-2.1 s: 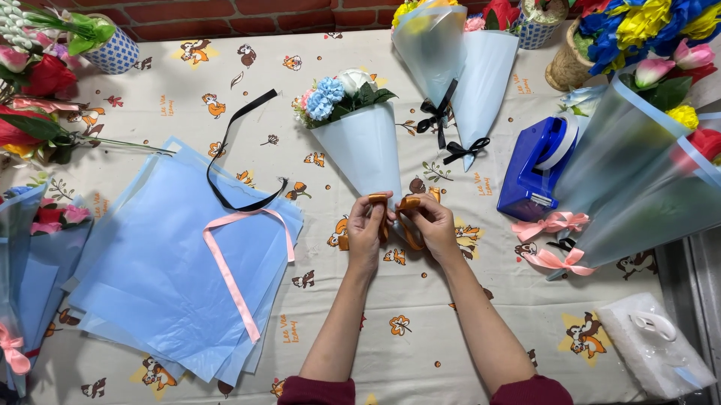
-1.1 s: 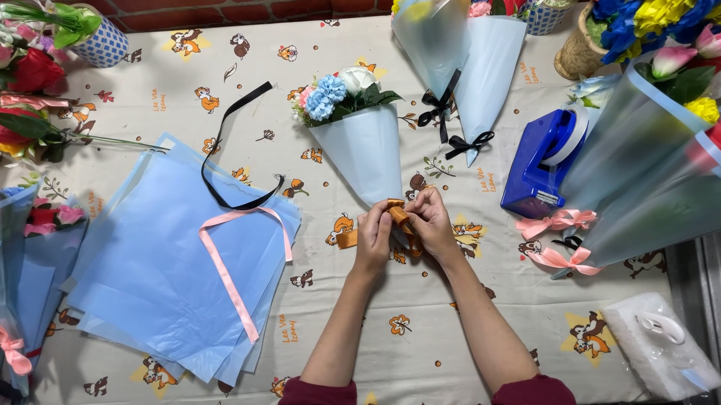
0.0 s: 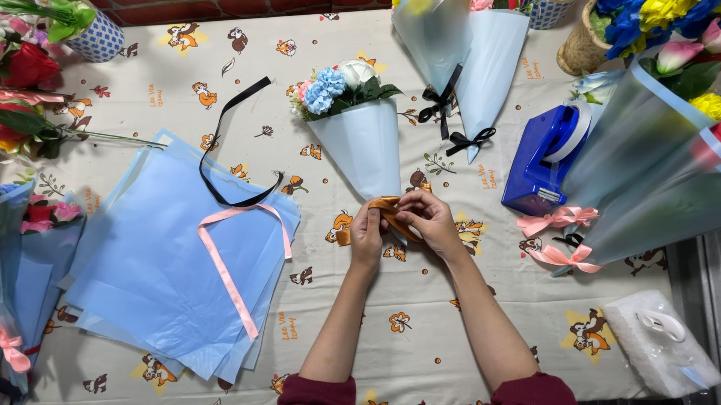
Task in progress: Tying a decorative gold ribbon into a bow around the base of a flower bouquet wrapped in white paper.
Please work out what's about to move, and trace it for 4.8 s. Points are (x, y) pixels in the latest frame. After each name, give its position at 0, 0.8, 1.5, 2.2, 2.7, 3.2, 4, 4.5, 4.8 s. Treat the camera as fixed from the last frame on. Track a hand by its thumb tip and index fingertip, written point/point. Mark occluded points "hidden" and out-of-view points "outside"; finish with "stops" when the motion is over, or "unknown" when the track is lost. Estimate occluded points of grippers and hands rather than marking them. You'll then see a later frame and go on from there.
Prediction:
gold satin ribbon: (391, 210) (390, 210) (400, 205) (393, 211) (395, 214) (392, 215) (399, 215) (412, 215) (407, 212)
left hand: (374, 205)/(389, 199) (376, 202)/(383, 196) (377, 204)/(387, 193) (411, 216)/(403, 214) (395, 206)/(398, 217) (399, 212)/(403, 218) (408, 213)/(410, 220) (410, 212)/(414, 213) (400, 207)/(396, 210)
right hand: (397, 214)/(401, 201) (397, 215)/(399, 203) (405, 205)/(404, 204) (404, 212)/(414, 207) (398, 211)/(409, 202) (405, 208)/(397, 202) (418, 197)/(412, 208) (426, 191)/(422, 201) (423, 193)/(418, 201)

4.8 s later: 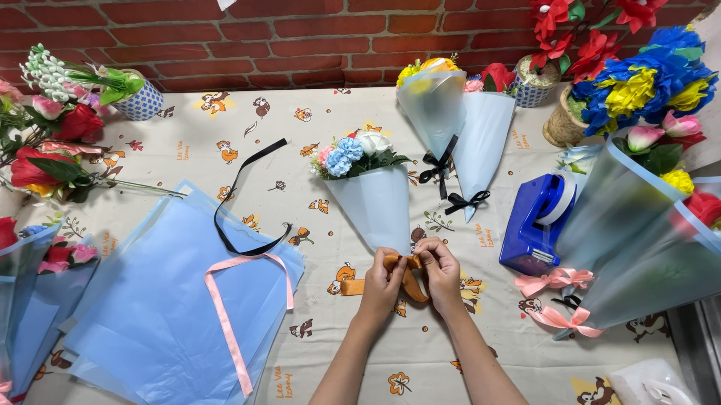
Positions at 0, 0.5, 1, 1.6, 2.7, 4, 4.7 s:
left hand: (402, 259)/(398, 261) (390, 254)/(388, 259) (396, 256)/(397, 258) (375, 249)/(388, 267) (370, 245)/(385, 254) (369, 250)/(387, 260) (375, 259)/(383, 259)
right hand: (423, 246)/(418, 254) (397, 275)/(410, 244) (394, 274)/(402, 261) (431, 244)/(433, 243) (461, 233)/(471, 223) (396, 279)/(409, 283) (391, 299)/(409, 293)

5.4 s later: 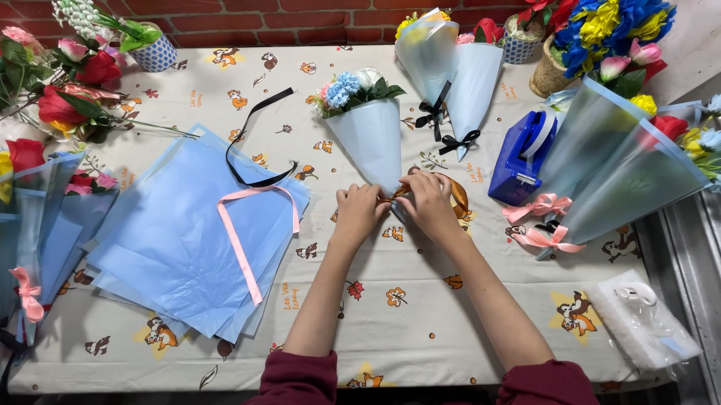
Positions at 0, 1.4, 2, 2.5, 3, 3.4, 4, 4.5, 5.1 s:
gold satin ribbon: (398, 195) (398, 201) (398, 202) (400, 191) (397, 188) (408, 190) (415, 198) (408, 195) (417, 201)
left hand: (388, 206)/(380, 201) (389, 203)/(382, 202) (398, 204)/(399, 202) (392, 172)/(396, 170) (383, 174)/(390, 176) (386, 181)/(392, 178) (399, 189)/(406, 188) (387, 184)/(394, 183) (401, 189)/(409, 191)
right hand: (399, 198)/(401, 182) (415, 199)/(403, 196) (418, 202)/(405, 198) (416, 200)/(404, 197) (411, 200)/(402, 188) (423, 190)/(423, 181) (428, 194)/(434, 203) (413, 198)/(416, 189) (421, 198)/(425, 194)

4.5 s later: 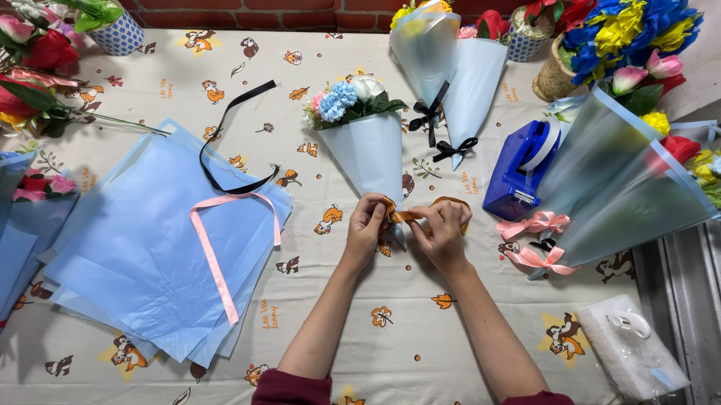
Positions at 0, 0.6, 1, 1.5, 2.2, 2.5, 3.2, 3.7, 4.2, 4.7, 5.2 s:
gold satin ribbon: (402, 216) (413, 224) (414, 225) (412, 218) (410, 212) (410, 209) (407, 218) stops
left hand: (380, 203)/(388, 202) (395, 209)/(403, 211) (398, 212)/(404, 214) (389, 209)/(393, 209) (388, 207)/(389, 208) (389, 204)/(393, 205) (370, 200)/(376, 197) (368, 200)/(373, 197) (389, 205)/(398, 205) (384, 202)/(396, 204) (373, 198)/(384, 200)
right hand: (408, 219)/(412, 211) (417, 222)/(422, 217) (421, 212)/(423, 208) (424, 213)/(418, 203) (404, 228)/(411, 224) (410, 220)/(412, 221) (441, 206)/(441, 212) (465, 196)/(467, 200) (457, 198)/(472, 191) (414, 223)/(424, 226) (401, 236)/(417, 238)

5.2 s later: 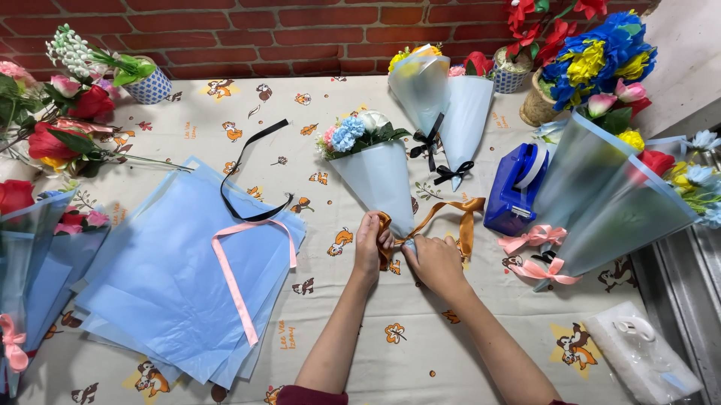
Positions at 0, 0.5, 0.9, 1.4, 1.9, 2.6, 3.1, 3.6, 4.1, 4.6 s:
gold satin ribbon: (412, 233) (409, 240) (399, 244) (392, 242) stops
left hand: (376, 216)/(386, 217) (372, 219)/(382, 220) (358, 218)/(368, 224) (312, 210)/(322, 213) (386, 253)/(377, 245) stops
right hand: (404, 249)/(418, 251) (406, 249)/(415, 257) (391, 257)/(404, 262) (394, 247)/(411, 261) (397, 240)/(396, 236) (383, 257)/(403, 260) (387, 253)/(399, 262) (389, 256)/(400, 266) (394, 247)/(394, 239) (392, 247)/(393, 244)

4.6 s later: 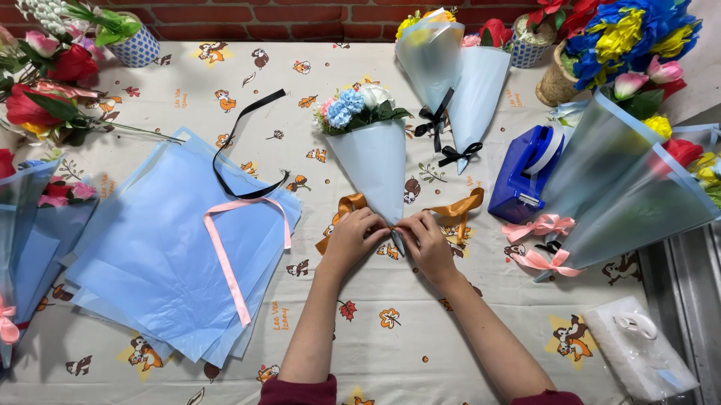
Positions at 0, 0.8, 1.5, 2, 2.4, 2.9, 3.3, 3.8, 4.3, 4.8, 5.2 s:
left hand: (389, 232)/(385, 228) (391, 231)/(386, 230) (367, 222)/(365, 218) (315, 213)/(336, 191) (390, 227)/(391, 224) (391, 235)/(386, 227) (391, 238)/(385, 235) (374, 246)/(371, 239) (403, 266)/(402, 254) (387, 264)/(385, 242) (397, 250)/(400, 243)
right hand: (397, 229)/(398, 225) (402, 221)/(408, 224) (403, 221)/(407, 221) (405, 221)/(408, 220) (404, 221)/(407, 220) (404, 220)/(407, 220) (404, 221)/(407, 221) (404, 220)/(407, 221) (408, 217)/(412, 218) stops

